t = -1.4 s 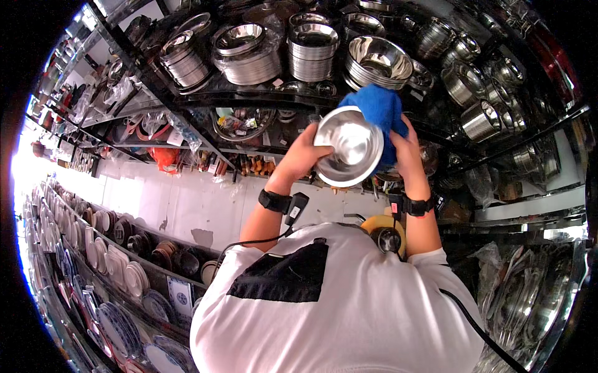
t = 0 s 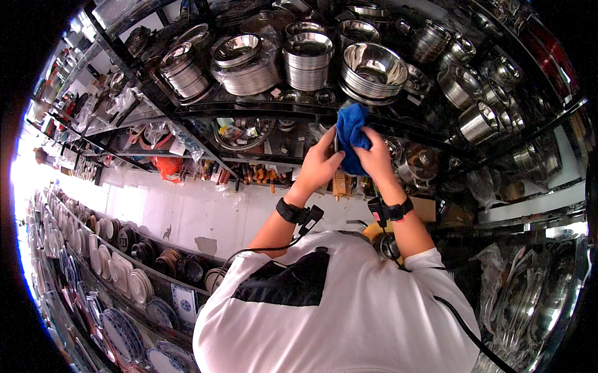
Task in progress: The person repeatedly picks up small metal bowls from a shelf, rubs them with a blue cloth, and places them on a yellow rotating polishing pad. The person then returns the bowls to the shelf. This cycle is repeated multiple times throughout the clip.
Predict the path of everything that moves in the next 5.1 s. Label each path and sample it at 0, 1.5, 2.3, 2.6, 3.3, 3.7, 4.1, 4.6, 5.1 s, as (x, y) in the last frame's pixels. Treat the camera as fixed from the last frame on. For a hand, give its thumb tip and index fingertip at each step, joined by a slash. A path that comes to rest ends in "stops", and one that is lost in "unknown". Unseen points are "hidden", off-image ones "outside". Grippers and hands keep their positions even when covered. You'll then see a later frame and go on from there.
blue cloth: (352, 133) (391, 117) (458, 118) (453, 119) (468, 116) stops
small steel bowl: (337, 142) (354, 151) (371, 141) (400, 124) (426, 99) (419, 83) (412, 81) stops
left hand: (341, 154)/(337, 128) (342, 148)/(340, 142) (349, 143)/(350, 131) (377, 127)/(376, 118) (403, 108)/(397, 102) (390, 116)/(387, 112) (389, 116)/(386, 112) (390, 116)/(387, 113) (393, 122)/(393, 116)
right hand: (356, 144)/(361, 127) (385, 139)/(386, 127) (456, 128)/(462, 119) (439, 130)/(449, 121) (441, 111)/(442, 108) (430, 91)/(433, 90) (424, 85)/(424, 84) (423, 89)/(422, 86) (424, 181)/(423, 185)

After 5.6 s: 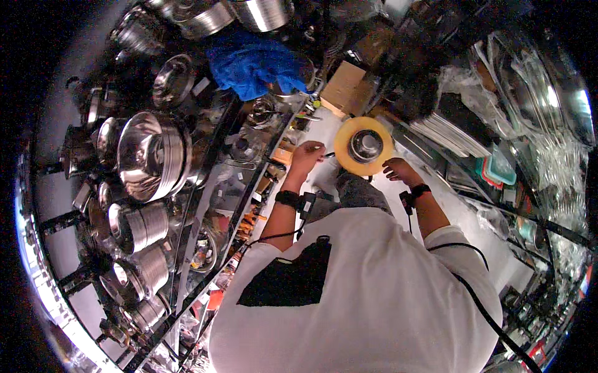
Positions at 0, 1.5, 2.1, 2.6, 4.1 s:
blue cloth: (254, 67) (254, 67) (254, 67) (254, 67) (246, 213)
small steel bowl: (365, 145) (366, 152) (331, 144) (272, 181) (202, 214)
left hand: (323, 149)/(322, 146) (361, 163)/(361, 155) (300, 151)/(308, 146) (262, 204)/(267, 193) (189, 243)/(185, 228)
right hand: (388, 161)/(384, 166) (377, 150)/(378, 153) (353, 124)/(345, 127) (246, 83)/(232, 53) (267, 206)/(254, 217)

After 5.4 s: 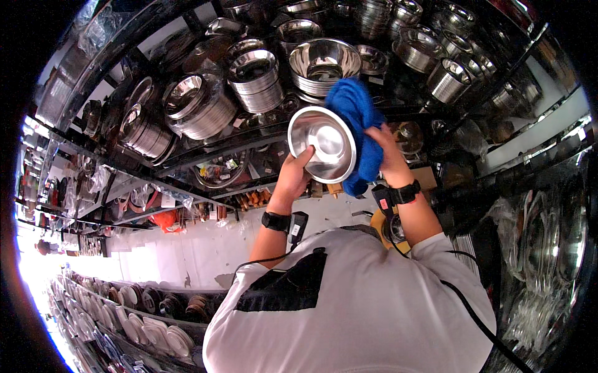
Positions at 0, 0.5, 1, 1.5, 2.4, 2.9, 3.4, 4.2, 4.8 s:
blue cloth: (361, 126) (358, 148) (338, 135) (349, 163) (401, 98) (404, 110) stops
small steel bowl: (321, 145) (310, 133) (312, 140) (310, 145) (372, 116) (391, 87) (375, 59) (365, 61) (363, 60)
left hand: (311, 148)/(315, 140) (296, 138)/(297, 133) (316, 159)/(307, 129) (297, 158)/(297, 144) (357, 130)/(356, 118) (377, 93)/(381, 90) (367, 104)/(358, 97) (363, 110)/(358, 100) (362, 110)/(360, 103)
right hand: (360, 145)/(359, 126) (370, 142)/(361, 129) (329, 152)/(322, 135) (376, 161)/(360, 153) (409, 108)/(407, 91) (412, 93)/(407, 89) (395, 64)/(395, 60) (378, 64)/(378, 63) (405, 79)/(400, 78)

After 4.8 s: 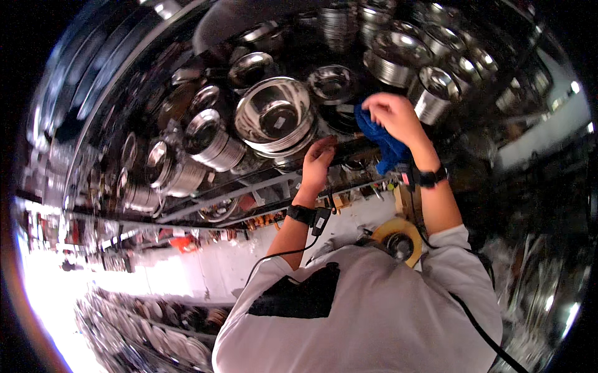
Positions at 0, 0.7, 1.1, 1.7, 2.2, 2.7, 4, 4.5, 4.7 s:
blue cloth: (381, 138) (381, 138) (381, 138) (381, 138) (381, 138) (381, 138) (305, 190) (261, 218) (267, 232)
small steel bowl: (399, 246) (399, 246) (399, 246) (399, 245) (398, 248) (396, 234) (283, 213) (255, 220) (257, 223)
left hand: (330, 149)/(330, 139) (384, 232)/(384, 228) (378, 249)/(379, 241) (389, 251)/(389, 247) (375, 258)/(384, 249) (381, 220)/(378, 220) (270, 212)/(277, 200) (241, 222)/(244, 205) (238, 223)/(242, 209)
right hand: (371, 109)/(367, 108) (399, 275)/(398, 274) (394, 271)/(401, 267) (404, 254)/(403, 256) (406, 257)/(404, 257) (410, 236)/(406, 235) (307, 187)/(312, 163) (277, 238)/(263, 234) (289, 243)/(273, 245)

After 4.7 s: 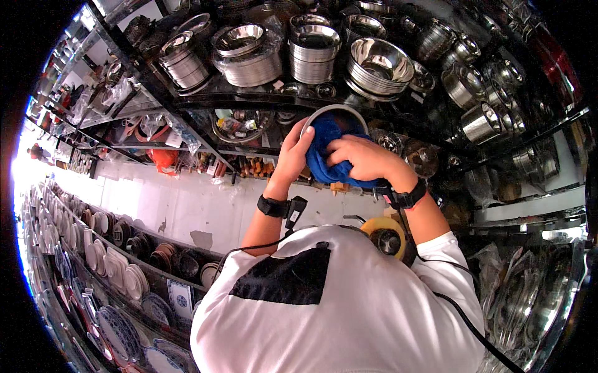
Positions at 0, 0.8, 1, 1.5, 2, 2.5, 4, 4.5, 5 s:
blue cloth: (330, 151) (351, 140) (346, 160) (348, 136) (360, 157) (344, 145) (439, 128) stops
small steel bowl: (336, 133) (332, 144) (320, 139) (326, 151) (317, 120) (330, 130) (417, 123) (437, 95) (422, 77)
left hand: (309, 128)/(312, 121) (335, 142)/(338, 136) (310, 127)/(317, 127) (320, 135)/(325, 132) (292, 116)/(296, 115) (326, 134)/(326, 121) (390, 115)/(395, 113) (410, 98)/(404, 91) (399, 115)/(391, 104)
right hand: (351, 169)/(333, 166) (350, 141)/(353, 126) (344, 153)/(345, 134) (352, 137)/(353, 122) (364, 157)/(365, 145) (337, 155)/(334, 141) (448, 124)/(454, 111) (454, 106)/(451, 102) (433, 83)/(432, 80)

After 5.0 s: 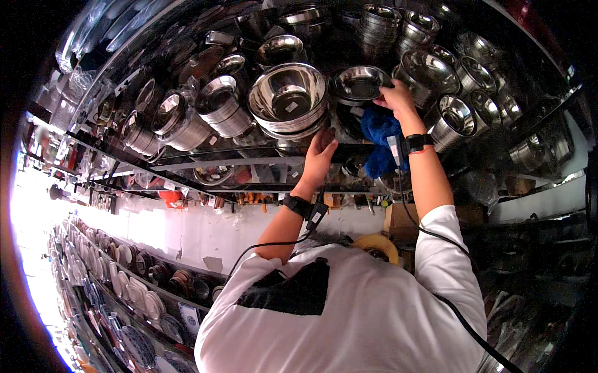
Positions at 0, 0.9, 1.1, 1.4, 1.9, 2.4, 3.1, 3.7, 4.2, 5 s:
blue cloth: (380, 138) (380, 138) (380, 138) (380, 138) (380, 138) (380, 138) (380, 138) (380, 138) (380, 138) (303, 185)
small steel bowl: (373, 261) (373, 261) (373, 261) (373, 261) (373, 261) (373, 261) (371, 263) (381, 258) (367, 224) (294, 188)
left hand: (334, 141)/(328, 129) (334, 146)/(328, 130) (340, 153)/(338, 140) (372, 207)/(377, 202) (356, 250)/(359, 243) (355, 250)/(356, 243) (371, 257)/(372, 254) (369, 252)/(373, 248) (354, 218)/(359, 206) (270, 185)/(279, 178)
right hand: (379, 86)/(382, 81) (391, 100)/(383, 93) (398, 180)/(388, 179) (386, 256)/(382, 256) (361, 292)/(361, 289) (363, 283)/(369, 282) (364, 276)/(369, 273) (374, 275)/(381, 269) (400, 233)/(399, 229) (369, 173)/(385, 154)

